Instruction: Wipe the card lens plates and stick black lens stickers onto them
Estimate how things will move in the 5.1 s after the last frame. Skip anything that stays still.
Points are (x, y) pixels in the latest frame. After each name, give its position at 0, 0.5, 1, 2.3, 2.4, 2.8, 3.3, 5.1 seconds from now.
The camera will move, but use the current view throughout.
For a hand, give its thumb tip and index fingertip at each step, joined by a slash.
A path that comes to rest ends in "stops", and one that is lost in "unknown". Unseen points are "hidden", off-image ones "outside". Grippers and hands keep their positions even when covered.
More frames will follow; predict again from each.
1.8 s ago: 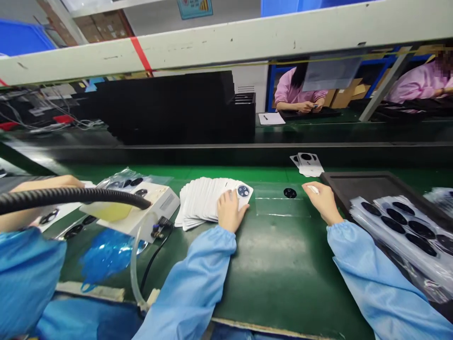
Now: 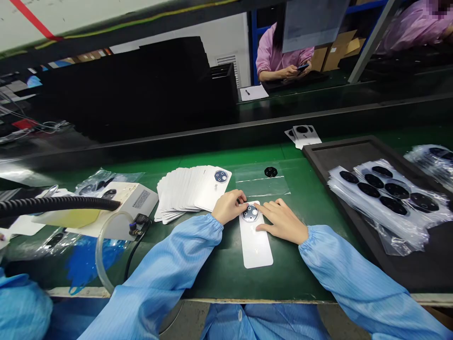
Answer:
white phone-shaped card: (255, 235) (255, 235) (254, 236) (253, 235) (254, 235) (255, 235) (255, 235) outside
small white wiping cloth: hidden hidden hidden hidden (269, 201) (272, 200) (263, 212) (274, 194)
round blue protective film: (250, 213) (251, 212) (251, 212) (190, 231) stops
left hand: (249, 203)/(246, 201) (251, 204)/(249, 201) (252, 210)/(251, 205) (223, 218)/(225, 212) (245, 224)/(244, 206) (255, 235)/(249, 201) (257, 222)/(244, 194) outside/(120, 315)
right hand: (256, 228)/(254, 205) (256, 227)/(253, 203) (254, 227)/(253, 205) (256, 217)/(255, 201) (261, 204)/(260, 197) (264, 199)/(263, 199) (258, 212)/(256, 212) (267, 195)/(266, 192)

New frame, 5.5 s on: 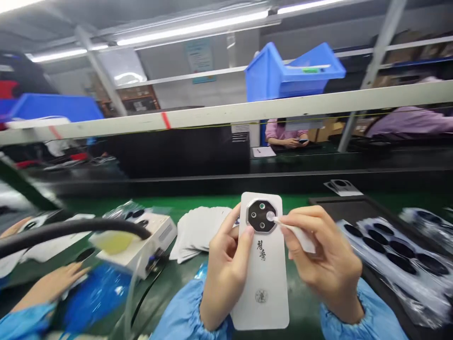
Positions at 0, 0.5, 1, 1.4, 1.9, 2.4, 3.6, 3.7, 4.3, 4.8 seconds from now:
white phone-shaped card: (261, 262) (271, 248) (268, 250) (268, 248) (266, 252) (265, 252) (268, 257) (268, 257) (269, 255) (271, 259)
small white wiping cloth: (297, 234) (281, 231) (275, 228) (288, 229) (299, 235) (289, 240) (307, 233) (307, 233) (309, 235) (312, 235)
left hand: (256, 225)/(246, 203) (265, 227)/(257, 206) (260, 229)/(249, 209) (265, 225)/(255, 206) (261, 222)/(251, 204) (259, 224)/(247, 208) (261, 223)/(250, 205) (260, 223)/(251, 204) (261, 225)/(251, 206) (260, 226)/(251, 210)
right hand: (284, 232)/(280, 223) (273, 230)/(267, 216) (278, 229)/(263, 218) (282, 228)/(272, 220) (288, 235)/(279, 223) (287, 236)/(270, 227) (295, 229)/(288, 230) (297, 230)/(288, 230) (297, 232)/(288, 232) (300, 234)/(293, 235)

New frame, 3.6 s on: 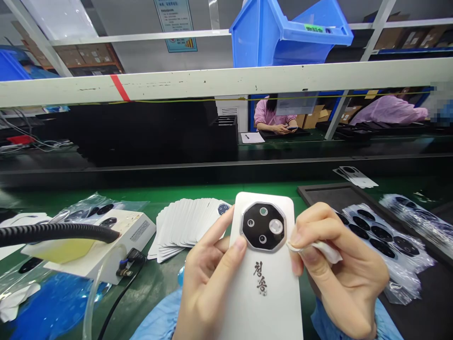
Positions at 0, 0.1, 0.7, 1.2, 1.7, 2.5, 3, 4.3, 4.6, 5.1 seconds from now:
white phone-shaped card: (263, 280) (264, 280) (266, 281) (268, 284) (268, 285) (268, 286) (265, 286) (267, 291) (267, 289) (269, 295)
small white wiping cloth: (319, 250) (319, 250) (322, 255) (328, 257) (329, 256) (330, 267) (298, 275) (334, 273) (319, 277) (334, 285)
left hand: (253, 234)/(238, 205) (252, 234)/(240, 203) (254, 239)/(240, 208) (252, 238)/(240, 211) (253, 240)/(238, 211) (255, 244)/(236, 211) (258, 250)/(236, 217) (253, 242)/(239, 213) stops
right hand: (299, 242)/(293, 247) (302, 243)/(293, 248) (302, 247)/(294, 251) (308, 249)/(301, 257) (307, 246)/(300, 255) (308, 254)/(300, 260) (300, 265)/(276, 261) (307, 258)/(300, 265) (302, 262)/(287, 261) (303, 263)/(295, 274)

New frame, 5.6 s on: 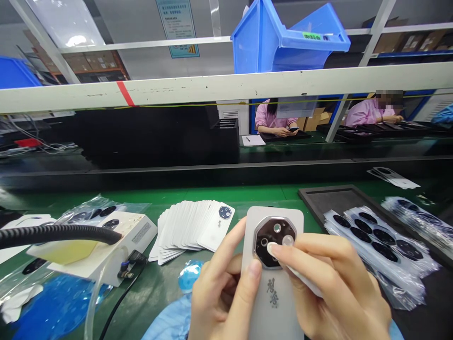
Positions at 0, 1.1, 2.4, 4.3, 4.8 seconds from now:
small white wiping cloth: (297, 271) (334, 276) (303, 263) (345, 288) (348, 291)
right hand: (301, 257)/(277, 249) (306, 255)/(293, 257) (300, 266)/(266, 250) (311, 268)/(304, 276) (314, 268)/(308, 281)

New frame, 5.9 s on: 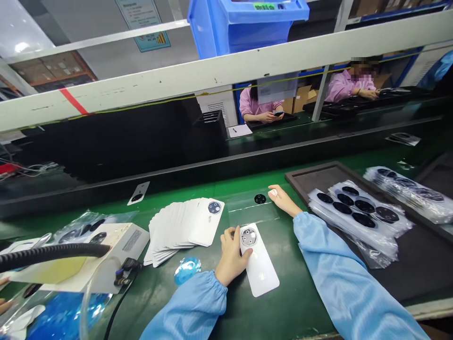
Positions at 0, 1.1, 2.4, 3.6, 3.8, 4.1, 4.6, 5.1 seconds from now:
white phone-shaped card: (258, 260) (255, 262) (261, 264) (256, 277) stops
black round lens sticker: (260, 198) (265, 198) (237, 232) (243, 232) stops
left hand: (249, 251)/(241, 226) (264, 196)/(259, 192) (242, 242)/(239, 226) (246, 247)/(247, 228) stops
right hand: (267, 193)/(267, 190) (265, 204)/(266, 197) (259, 259)/(250, 225) (250, 268)/(251, 230) stops

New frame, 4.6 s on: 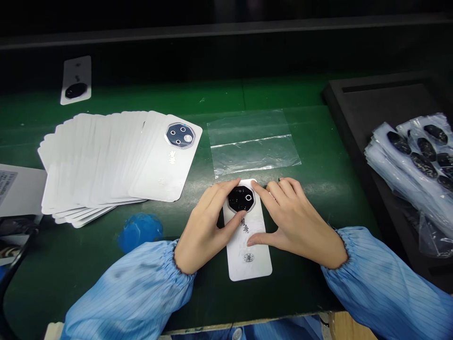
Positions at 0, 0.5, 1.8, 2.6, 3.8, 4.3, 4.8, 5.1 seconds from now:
white phone-shaped card: (247, 231) (248, 229) (251, 228) (251, 224) hidden (287, 69) stops
black round lens sticker: (241, 198) (239, 199) (241, 201) (239, 198) hidden (282, 54) stops
clear plastic bag: (253, 143) (253, 143) (253, 143) (253, 143) (253, 143) (253, 143) (253, 143) (265, 146)
left hand: (241, 211)/(242, 181) (242, 209)/(246, 183) (242, 211)/(248, 186) (247, 222)/(237, 181) (233, 205)/(223, 169) (235, 193)/(224, 169) (238, 191)/(232, 170) (247, 184)/(239, 161)
right hand: (247, 244)/(252, 184) (248, 242)/(250, 184) (249, 241)/(250, 184) (248, 240)/(235, 202) unknown

